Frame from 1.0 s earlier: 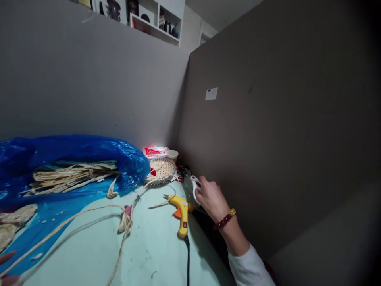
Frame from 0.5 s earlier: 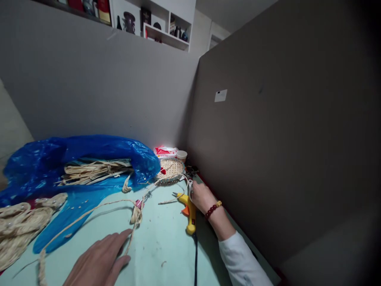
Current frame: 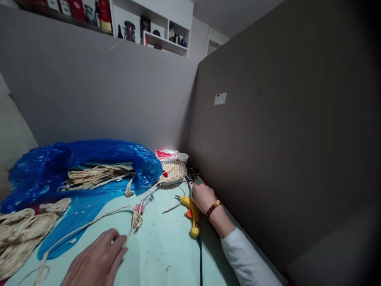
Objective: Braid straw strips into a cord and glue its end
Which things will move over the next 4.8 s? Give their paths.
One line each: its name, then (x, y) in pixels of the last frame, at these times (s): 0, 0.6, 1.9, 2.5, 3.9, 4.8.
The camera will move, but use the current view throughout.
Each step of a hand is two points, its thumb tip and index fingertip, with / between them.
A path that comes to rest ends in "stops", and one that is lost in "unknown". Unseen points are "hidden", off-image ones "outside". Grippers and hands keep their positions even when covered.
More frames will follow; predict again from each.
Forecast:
white-handled scissors: (190, 188) (191, 183) (194, 195) stops
yellow hot glue gun: (192, 211) (192, 211) (193, 209) (181, 222) (181, 221) (178, 226)
braided straw cord: (127, 239) (145, 196) hidden (105, 263) (157, 226) (155, 221)
left hand: (127, 241)/(133, 239) (171, 214)/(170, 206) unknown
right hand: (191, 195)/(194, 191) (189, 189)/(192, 185) (190, 230)/(188, 219) (191, 237)/(193, 237) (187, 215)/(187, 223) (156, 214)/(162, 223)

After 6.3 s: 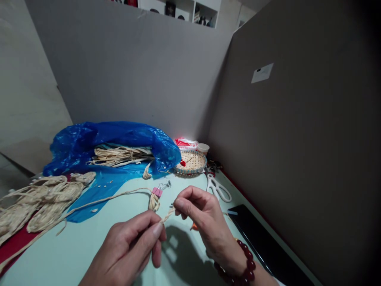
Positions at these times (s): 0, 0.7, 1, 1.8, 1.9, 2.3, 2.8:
braided straw cord: (167, 217) (166, 216) (166, 214) (174, 209) (180, 211) (178, 222) (130, 228)
left hand: (166, 220)/(162, 248) (168, 220)/(165, 250) (168, 220)/(166, 252) (172, 219)/(174, 239) (173, 225)/(174, 251) (158, 252)/(155, 282) (90, 258)/(91, 256)
right hand: (174, 199)/(178, 209) (170, 207)/(172, 210) (180, 210)/(175, 211) (190, 183)/(189, 189) (205, 172)/(205, 179) (216, 164)/(210, 167) (203, 183)/(194, 185)

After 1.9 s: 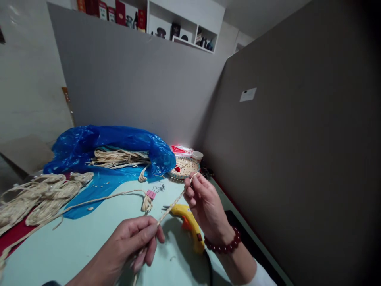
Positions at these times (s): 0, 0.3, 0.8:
braided straw cord: (170, 208) (167, 217) (126, 219)
left hand: (163, 220)/(162, 243) (148, 243)/(143, 270) (88, 245)/(88, 245)
right hand: (192, 175)/(193, 181) (204, 170)/(199, 172) (189, 184)/(182, 185)

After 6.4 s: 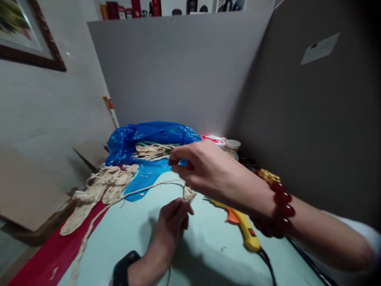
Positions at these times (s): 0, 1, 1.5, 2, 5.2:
yellow hot glue gun: (239, 218) (239, 218) (239, 218) (239, 218) (182, 199)
braided straw cord: (170, 269) (208, 208) (215, 209) (213, 209) hidden
left hand: (192, 202)/(193, 203) (205, 210)/(199, 217) unknown
right hand: (170, 165)/(174, 171) (219, 201)/(216, 203) (220, 191)/(221, 198) (224, 190)/(224, 198) (192, 224)/(193, 215)

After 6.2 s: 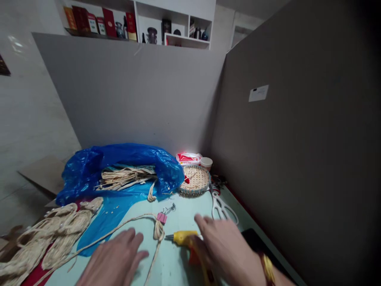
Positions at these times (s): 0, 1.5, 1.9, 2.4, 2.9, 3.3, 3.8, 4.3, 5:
blue plastic bag of straw strips: (124, 172) (112, 162) (112, 162) (115, 159) (121, 155) (126, 152) (125, 156) (128, 156) (133, 157)
translucent glue stick: hidden (152, 176) (150, 177) (147, 185) (185, 179) (208, 175) stops
translucent glue stick: hidden hidden hidden hidden hidden hidden hidden (150, 175) (185, 170)
left hand: (143, 239)/(145, 240) (147, 160)/(147, 153) (148, 163)/(148, 157) (147, 160)/(147, 154) unknown
right hand: (195, 230)/(197, 226) (160, 193)/(161, 188) (156, 184)/(156, 179) (162, 183)/(164, 179) (206, 174)/(208, 171) (169, 174)/(169, 170) (162, 175)/(162, 171) (158, 173)/(157, 170) (194, 170)/(194, 166)

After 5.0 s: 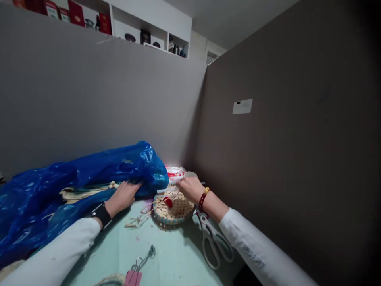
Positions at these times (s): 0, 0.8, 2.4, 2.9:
blue plastic bag of straw strips: (92, 181) (61, 202) (27, 231) (20, 259)
translucent glue stick: (167, 191) (195, 191) stops
left hand: (140, 193)/(143, 185) (94, 227)/(100, 213) unknown
right hand: (178, 190)/(178, 185) (147, 195)/(142, 179) (155, 195)/(154, 181) outside

